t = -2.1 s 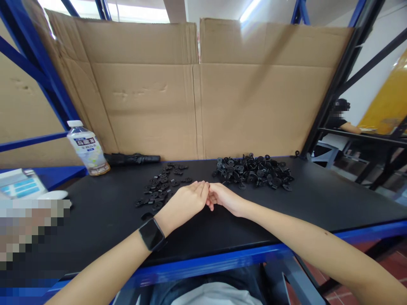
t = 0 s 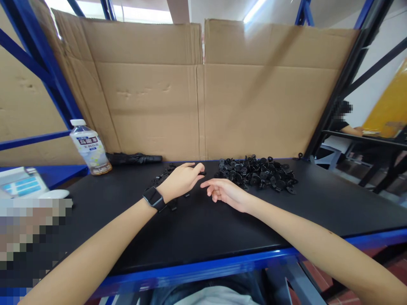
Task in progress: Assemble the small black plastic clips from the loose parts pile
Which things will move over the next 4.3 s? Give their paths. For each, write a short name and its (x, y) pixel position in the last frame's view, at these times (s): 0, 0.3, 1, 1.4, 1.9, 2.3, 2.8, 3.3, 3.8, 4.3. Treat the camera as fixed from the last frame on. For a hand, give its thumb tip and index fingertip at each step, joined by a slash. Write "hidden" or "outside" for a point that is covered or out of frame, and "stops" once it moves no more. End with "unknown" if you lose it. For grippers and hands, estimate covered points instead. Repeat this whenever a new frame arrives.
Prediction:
small black plastic clip: (202, 173) (212, 181) (216, 181) (211, 180) (210, 178) hidden hidden hidden hidden hidden
small black plastic clip: hidden hidden hidden hidden hidden hidden (193, 176) (201, 176) (212, 177) (216, 179)
left hand: (202, 176)/(203, 174) (209, 184)/(213, 185) (211, 187)/(211, 191) (206, 179)/(209, 178) (203, 173)/(204, 173) (188, 175)/(186, 167) (192, 178)/(195, 175) (209, 174)/(212, 173) (211, 177)/(218, 174) (211, 183)/(216, 184)
right hand: (210, 184)/(204, 187) (212, 185)/(208, 193) (215, 186)/(215, 192) (213, 185)/(212, 193) (212, 180)/(209, 186) (234, 161)/(225, 157) (216, 176)/(207, 177) (211, 182)/(204, 187) (216, 177)/(211, 185) (217, 181)/(212, 188)

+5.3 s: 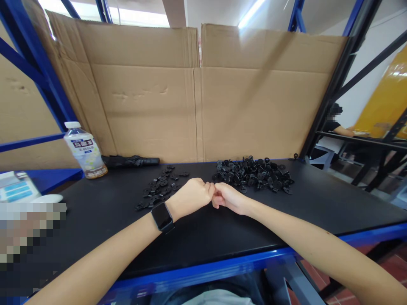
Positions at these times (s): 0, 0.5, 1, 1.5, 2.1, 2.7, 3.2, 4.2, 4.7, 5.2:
small black plastic clip: hidden hidden hidden (206, 174) (212, 182) (211, 183) (210, 185) hidden hidden hidden
left hand: (210, 190)/(207, 194) (204, 179)/(208, 172) (186, 177)/(192, 173) (206, 177)/(214, 173) (207, 188)/(213, 190) (210, 189)/(210, 191) (209, 182)/(215, 179) (177, 171)/(178, 170) (181, 174)/(182, 172) (191, 179)/(195, 173)
right hand: (213, 194)/(217, 198) (211, 181)/(206, 188) (220, 172)/(212, 171) (215, 179)/(207, 185) (213, 185)/(206, 193) (214, 186)/(214, 188) (212, 191)/(210, 186) (231, 163)/(222, 160) (218, 175)/(210, 174) (220, 175)/(214, 170)

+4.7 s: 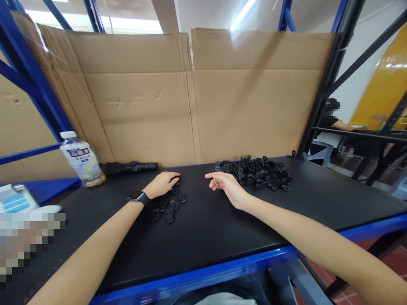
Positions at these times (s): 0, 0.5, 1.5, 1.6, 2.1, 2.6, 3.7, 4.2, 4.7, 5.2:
left hand: (179, 178)/(180, 175) (190, 182)/(194, 176) (187, 187)/(186, 187) (191, 184)/(189, 185) (208, 184)/(210, 181) (205, 188)/(209, 189) (208, 191)/(213, 189) (201, 180)/(207, 173) (175, 185)/(175, 183) (179, 181)/(178, 181)
right hand: (216, 177)/(207, 177) (218, 177)/(212, 173) (214, 180)/(207, 179) (212, 181)/(205, 181) (208, 188)/(205, 198) (211, 187)/(209, 196) (212, 191)/(220, 195) (206, 184)/(206, 194) (220, 168)/(209, 169) (209, 183)/(201, 184)

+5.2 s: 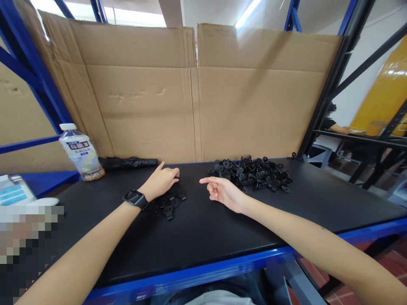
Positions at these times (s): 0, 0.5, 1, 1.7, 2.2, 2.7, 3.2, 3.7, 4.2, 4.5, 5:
small black plastic clip: (176, 178) (207, 181) hidden hidden hidden hidden (209, 185) (214, 174) hidden hidden hidden
small black plastic clip: hidden hidden hidden hidden hidden hidden hidden hidden hidden (197, 179) (207, 184)
left hand: (179, 178)/(178, 179) (204, 185)/(208, 182) (202, 190)/(206, 187) (202, 193)/(208, 187) (205, 192)/(210, 188) (207, 189)/(212, 185) (203, 182)/(206, 181) (197, 175)/(200, 175) (185, 193)/(186, 190) (196, 183)/(198, 181) (202, 188)/(208, 182)
right hand: (210, 181)/(201, 182) (208, 186)/(204, 193) (207, 190)/(205, 197) (208, 187)/(204, 197) (210, 189)/(214, 193) (213, 189)/(220, 193) (211, 194)/(210, 192) (215, 172)/(208, 175) (210, 180)/(202, 182) (202, 189)/(196, 197) (204, 191)/(200, 199)

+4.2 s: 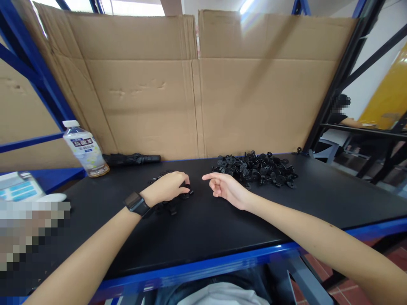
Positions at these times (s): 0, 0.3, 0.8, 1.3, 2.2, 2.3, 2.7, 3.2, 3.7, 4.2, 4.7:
small black plastic clip: hidden (199, 174) (210, 180) hidden hidden hidden hidden hidden hidden hidden hidden
small black plastic clip: hidden hidden hidden hidden hidden hidden hidden hidden hidden (182, 167) (210, 180)
left hand: (188, 189)/(189, 186) (199, 178)/(201, 176) (204, 184)/(211, 178) (207, 190)/(211, 189) (209, 195)/(209, 194) (210, 196)/(209, 194) (209, 193)/(209, 192) (209, 188)/(205, 189) (172, 171)/(167, 171) (187, 168)/(186, 167) (205, 183)/(207, 183)
right hand: (213, 175)/(205, 178) (205, 185)/(200, 192) (207, 186)/(204, 195) (211, 186)/(211, 197) (213, 189)/(212, 198) (213, 189)/(212, 198) (211, 190)/(214, 197) (209, 185)/(203, 198) (227, 162)/(219, 161) (210, 180)/(203, 182) (214, 177)/(206, 192)

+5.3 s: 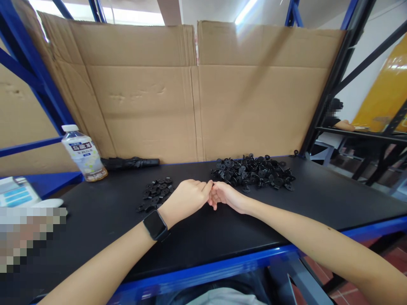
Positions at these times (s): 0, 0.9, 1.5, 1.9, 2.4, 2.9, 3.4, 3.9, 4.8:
small black plastic clip: hidden hidden hidden hidden (179, 177) (204, 182) (208, 183) (211, 186) (207, 185)
left hand: (207, 192)/(211, 185) (206, 194)/(211, 188) (201, 182)/(203, 180) (181, 173)/(171, 174) (176, 180)/(175, 180) (202, 185)/(205, 183) (204, 189)/(206, 188) (204, 193)/(208, 191) (200, 184)/(202, 182)
right hand: (212, 188)/(209, 200) (212, 192)/(216, 194) (209, 184)/(207, 193) (231, 160)/(217, 162) (213, 176)/(204, 179) (208, 185)/(203, 193) (211, 186)/(205, 196) (210, 190)/(208, 199) (210, 188)/(205, 196)

